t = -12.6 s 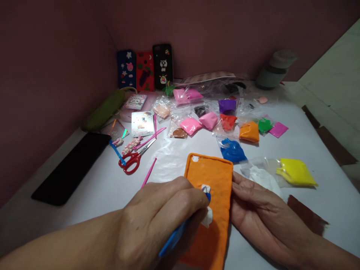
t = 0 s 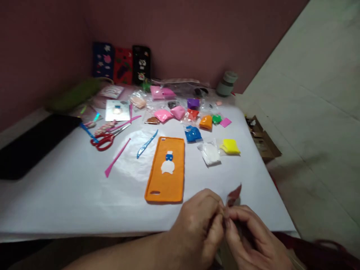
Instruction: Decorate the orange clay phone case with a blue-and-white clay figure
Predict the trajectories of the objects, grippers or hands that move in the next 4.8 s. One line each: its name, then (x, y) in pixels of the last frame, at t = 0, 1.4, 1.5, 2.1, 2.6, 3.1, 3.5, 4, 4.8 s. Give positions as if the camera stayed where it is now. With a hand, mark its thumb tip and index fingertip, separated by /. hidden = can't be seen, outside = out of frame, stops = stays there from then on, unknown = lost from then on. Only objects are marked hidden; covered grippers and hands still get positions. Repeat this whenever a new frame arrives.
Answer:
plastic bag of dark brown clay: (232, 204) (236, 209) (238, 209) (235, 219) (235, 216) (231, 218) (229, 225) (227, 223) (222, 226)
left hand: (221, 218)/(228, 226) (228, 223)/(232, 212) (227, 220)/(233, 223) (229, 211)/(225, 219) (214, 209)/(226, 220) (211, 208)/(222, 212) (218, 210)/(222, 194) (222, 209)/(220, 197) (210, 219)/(221, 221)
right hand: (232, 218)/(230, 219) (234, 220)/(232, 222) (235, 223)/(233, 224) (228, 218)/(231, 187) (233, 214)/(229, 186) (231, 219)/(227, 189) (225, 224)/(220, 193) (221, 223)/(219, 193) (216, 223)/(219, 191)

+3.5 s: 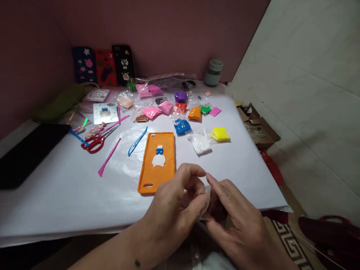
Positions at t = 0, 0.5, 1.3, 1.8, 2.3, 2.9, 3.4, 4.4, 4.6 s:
plastic bag of dark brown clay: (214, 204) (211, 202) (208, 205) (208, 205) (201, 193) (198, 191) (203, 191) (208, 192) (209, 191)
left hand: (204, 193)/(205, 177) (206, 190)/(203, 180) (195, 202)/(205, 202) (199, 207)/(199, 215) (191, 192)/(192, 200) (186, 189)/(191, 193) (191, 192)/(196, 195) (196, 187)/(205, 192) (194, 184)/(203, 191)
right hand: (212, 205)/(203, 176) (209, 205)/(203, 177) (204, 205)/(203, 174) (202, 208)/(198, 175) (197, 206)/(188, 174) (197, 196)/(193, 174) (199, 192)/(192, 178) (201, 191)/(202, 195) (201, 190)/(202, 194)

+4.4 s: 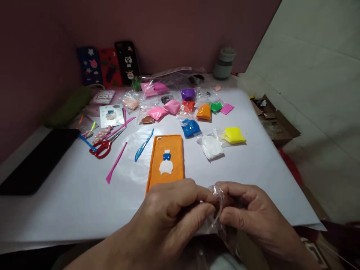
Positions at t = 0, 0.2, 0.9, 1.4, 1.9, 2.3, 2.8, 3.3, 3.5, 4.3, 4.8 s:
plastic bag of dark brown clay: (223, 208) (223, 207) (220, 204) (220, 205) (219, 199) (218, 200) (219, 204) (234, 178) (233, 184) (233, 184) hidden
small piece of brown clay: hidden hidden (209, 194) (207, 192) hidden hidden hidden (198, 184) (180, 187) (143, 190) (164, 168)
left hand: (210, 206)/(222, 214) (207, 203)/(219, 212) (199, 192)/(211, 198) (204, 192)/(210, 201) (200, 194)/(212, 199) (201, 193)/(219, 192) (210, 204)/(214, 207) (206, 199)/(201, 187) (199, 211)/(182, 197) (145, 186)/(153, 200) (163, 168)/(161, 174)
right hand: (216, 212)/(216, 214) (216, 211)/(216, 212) (212, 205)/(206, 192) (215, 206)/(206, 191) (213, 195)/(207, 179) (208, 196)/(207, 185) (208, 194)/(214, 199) (235, 158)/(244, 144) (245, 159)/(249, 147) (163, 131)/(155, 128) (183, 128)/(175, 128)

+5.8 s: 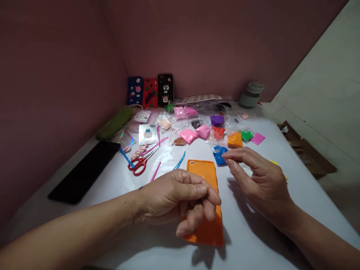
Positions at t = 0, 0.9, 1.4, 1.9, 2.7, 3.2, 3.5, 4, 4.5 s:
small piece of brown clay: hidden hidden (206, 197) (216, 191) (206, 192) (206, 194) (204, 188) (202, 185) (204, 191)
left hand: (210, 189)/(219, 205) (205, 185)/(209, 204) (208, 191)/(197, 213) (201, 176)/(211, 189) (206, 187)/(204, 214) (207, 194)/(203, 212) (203, 186)/(206, 213) (205, 190)/(209, 203) (208, 199)/(199, 209)
right hand: (230, 160)/(224, 159) (223, 178)/(215, 171) (208, 199)/(198, 194) (218, 182)/(225, 202) (211, 195)/(202, 193) (207, 190)/(197, 193) (207, 191)/(197, 190) (212, 185)/(200, 184) (209, 189)/(196, 182)

